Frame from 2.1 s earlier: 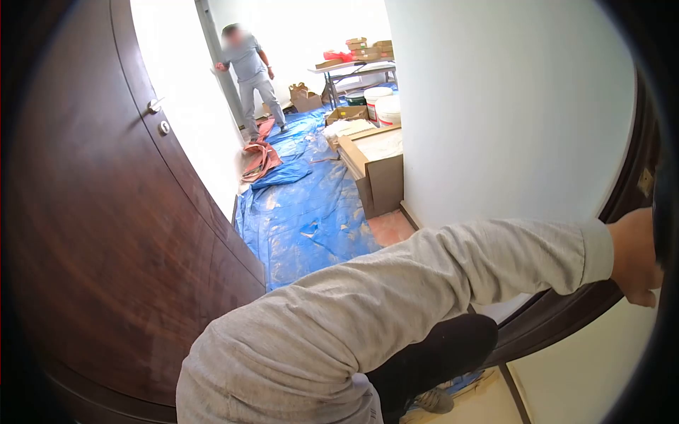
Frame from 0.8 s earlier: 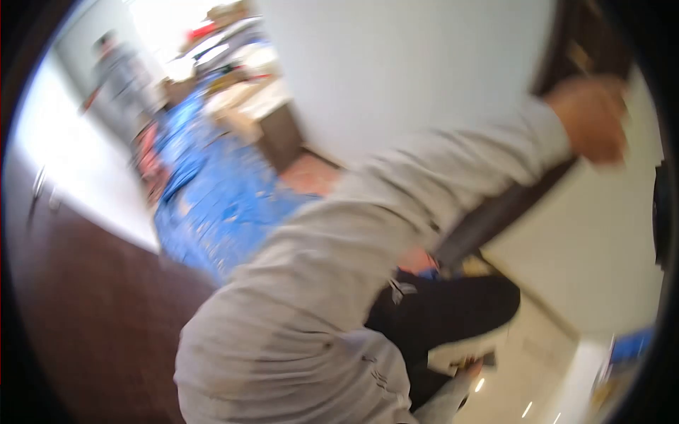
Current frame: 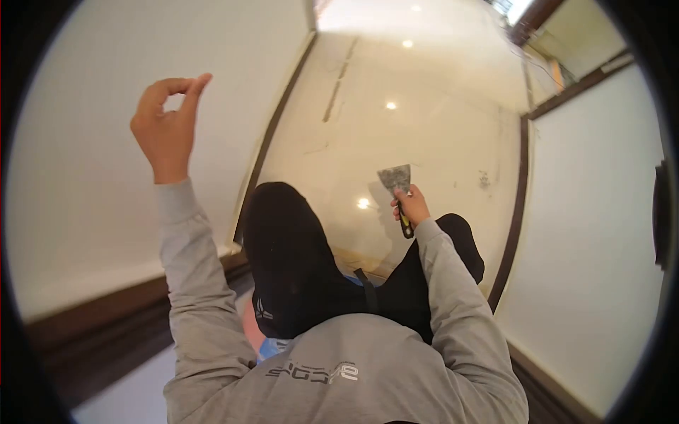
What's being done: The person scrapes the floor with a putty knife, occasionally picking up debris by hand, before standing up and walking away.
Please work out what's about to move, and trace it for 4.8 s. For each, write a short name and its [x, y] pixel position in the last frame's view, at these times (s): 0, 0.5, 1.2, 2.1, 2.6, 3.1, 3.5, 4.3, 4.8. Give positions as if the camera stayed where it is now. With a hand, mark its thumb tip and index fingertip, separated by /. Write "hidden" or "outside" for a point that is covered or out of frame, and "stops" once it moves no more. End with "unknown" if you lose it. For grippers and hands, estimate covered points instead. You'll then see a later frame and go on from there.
putty knife with black and yellow handle: [400, 196] [544, 258] [611, 264] [301, 180] [314, 204] [306, 166] [305, 170] [295, 159] [280, 159]
left hand: [193, 75]/[189, 76] [142, 104]/[140, 103] [140, 73]/[139, 71] [132, 82]/[126, 81] [125, 85]/[123, 85] [143, 79]/[139, 76] [130, 82]/[127, 83] [138, 81]/[138, 77] [135, 83]/[132, 80]
right hand: [394, 190]/[396, 192] [552, 247]/[548, 253] [618, 245]/[612, 257] [297, 171]/[295, 181] [313, 190]/[311, 199] [302, 157]/[300, 168] [300, 162]/[299, 170] [291, 153]/[290, 164] [276, 153]/[284, 163]

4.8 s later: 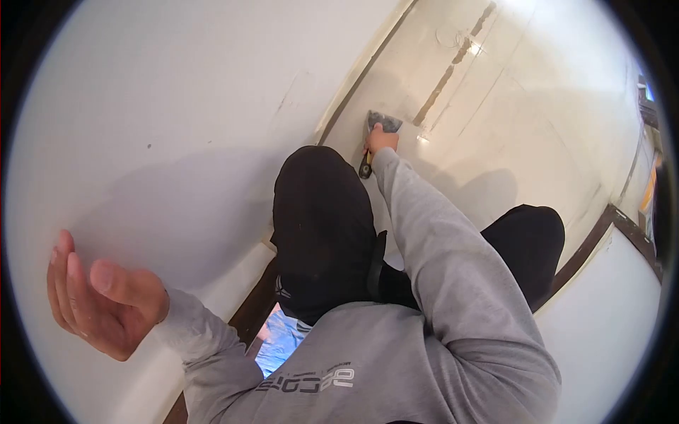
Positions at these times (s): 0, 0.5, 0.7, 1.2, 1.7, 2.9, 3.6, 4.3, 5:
putty knife with black and yellow handle: [376, 139] [380, 162] [399, 185] [408, 153] [407, 168] [420, 132] [429, 110] [438, 103] [413, 162]
left hand: [82, 268]/[69, 252] [155, 287]/[142, 249] [414, 148]/[397, 137] [411, 137]/[410, 143] [408, 150]/[400, 152] [422, 117]/[419, 124] [432, 94]/[429, 101] [437, 84]/[435, 93] [415, 146]/[408, 151]
right hand: [372, 132]/[379, 142] [381, 144]/[379, 154] [396, 167]/[400, 173] [416, 129]/[405, 138] [411, 136]/[409, 147] [420, 120]/[417, 128] [430, 91]/[427, 100] [442, 84]/[433, 92] [417, 143]/[415, 150]

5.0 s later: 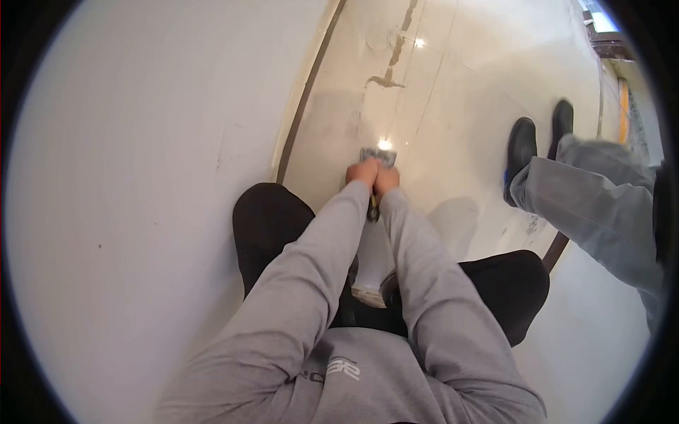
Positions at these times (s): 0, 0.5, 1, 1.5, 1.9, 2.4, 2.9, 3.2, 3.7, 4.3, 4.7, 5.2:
putty knife with black and yellow handle: [376, 179] [370, 186] [377, 164] [388, 124] [378, 172] [395, 152] [395, 121] [394, 126] [397, 114] [396, 108] [398, 93] [396, 104]
left hand: [373, 162]/[369, 169] [368, 168]/[363, 174] [375, 146]/[372, 156] [388, 107]/[386, 116] [375, 154]/[374, 155] [388, 135]/[387, 138] [387, 103]/[384, 111] [387, 102]/[379, 114] [394, 89]/[391, 101] [392, 88]/[389, 99] [399, 69]/[394, 82] [391, 82]/[390, 89]
right hand: [374, 159]/[376, 165] [369, 169]/[371, 173] [381, 142]/[380, 152] [389, 105]/[384, 114] [375, 159]/[379, 164] [390, 132]/[395, 142] [395, 97]/[397, 106] [395, 102]/[399, 116] [395, 94]/[393, 107] [397, 85]/[393, 99] [396, 76]/[394, 89] [399, 84]/[402, 99]

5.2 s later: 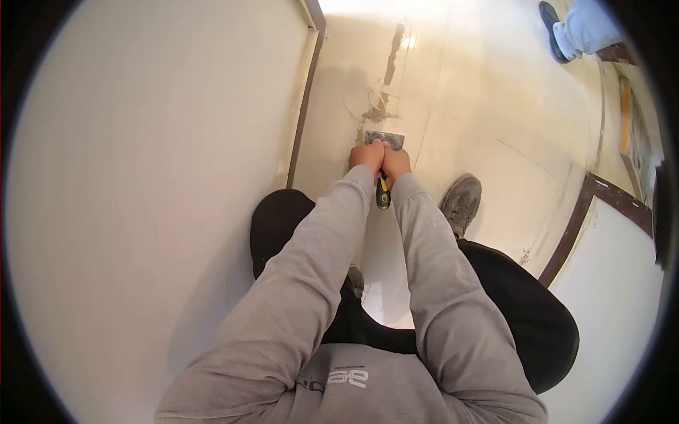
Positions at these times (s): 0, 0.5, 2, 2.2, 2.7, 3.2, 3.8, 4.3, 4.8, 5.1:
putty knife with black and yellow handle: [383, 164] [386, 152] [390, 131] [389, 145] [390, 119] [398, 139] [395, 184] [373, 172] [349, 160] [349, 260]
left hand: [376, 143]/[375, 150] [380, 135]/[380, 146] [384, 107]/[385, 116] [384, 124]/[384, 134] [384, 96]/[384, 106] [396, 115]/[398, 129] [384, 169]/[384, 177] [308, 201]/[305, 186] [233, 406]/[227, 398] outside
right hand: [384, 142]/[389, 154] [384, 132]/[383, 144] [382, 108]/[380, 117] [387, 123]/[384, 134] [383, 100]/[382, 111] [393, 119]/[394, 131] [391, 163]/[397, 167] [334, 224]/[334, 224] [350, 143]/[341, 151] [342, 246]/[340, 239]

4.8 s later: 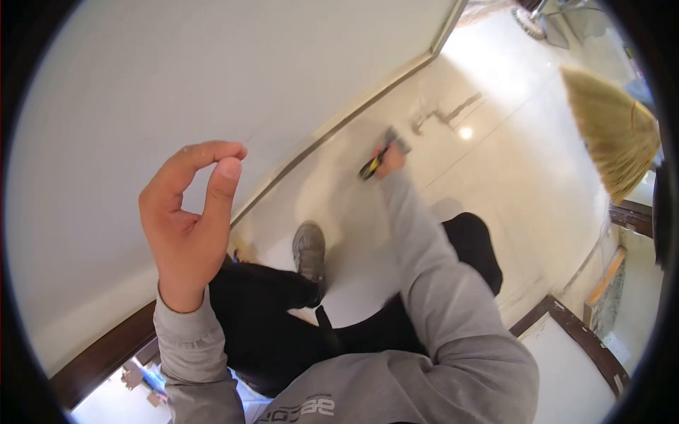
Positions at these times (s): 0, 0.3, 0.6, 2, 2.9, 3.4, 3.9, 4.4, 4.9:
putty knife with black and yellow handle: [385, 153] [331, 226] [359, 192] [529, 102] [509, 159] [497, 105] [416, 80] [307, 192] [352, 159]
left hand: [230, 162]/[233, 152] [213, 173]/[211, 169] [142, 159]/[133, 183] unknown
right hand: [395, 142]/[384, 142] [335, 210]/[335, 205] [358, 182]/[360, 180] [525, 108]/[523, 102] [512, 168]/[510, 156] [497, 113]/[494, 101] [433, 85]/[416, 77] [316, 187]/[309, 191] [373, 153]/[363, 156]

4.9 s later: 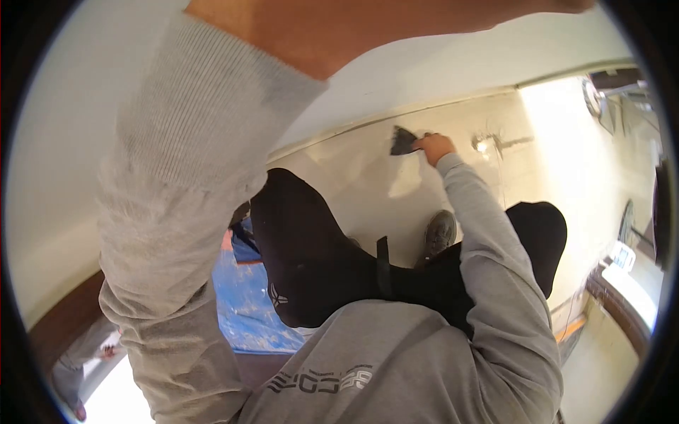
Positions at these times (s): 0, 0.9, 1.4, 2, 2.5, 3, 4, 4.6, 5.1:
putty knife with black and yellow handle: [416, 143] [409, 143] [479, 152] [495, 142] [491, 128] [478, 148] [458, 153] [478, 155] [490, 155]
right hand: [438, 146]/[427, 145] [423, 149]/[414, 146] [478, 161]/[474, 154] [492, 146]/[490, 146] [492, 134]/[484, 129] [473, 154]/[481, 142] [465, 149]/[457, 147] [482, 149]/[481, 150] [485, 150]/[484, 149]

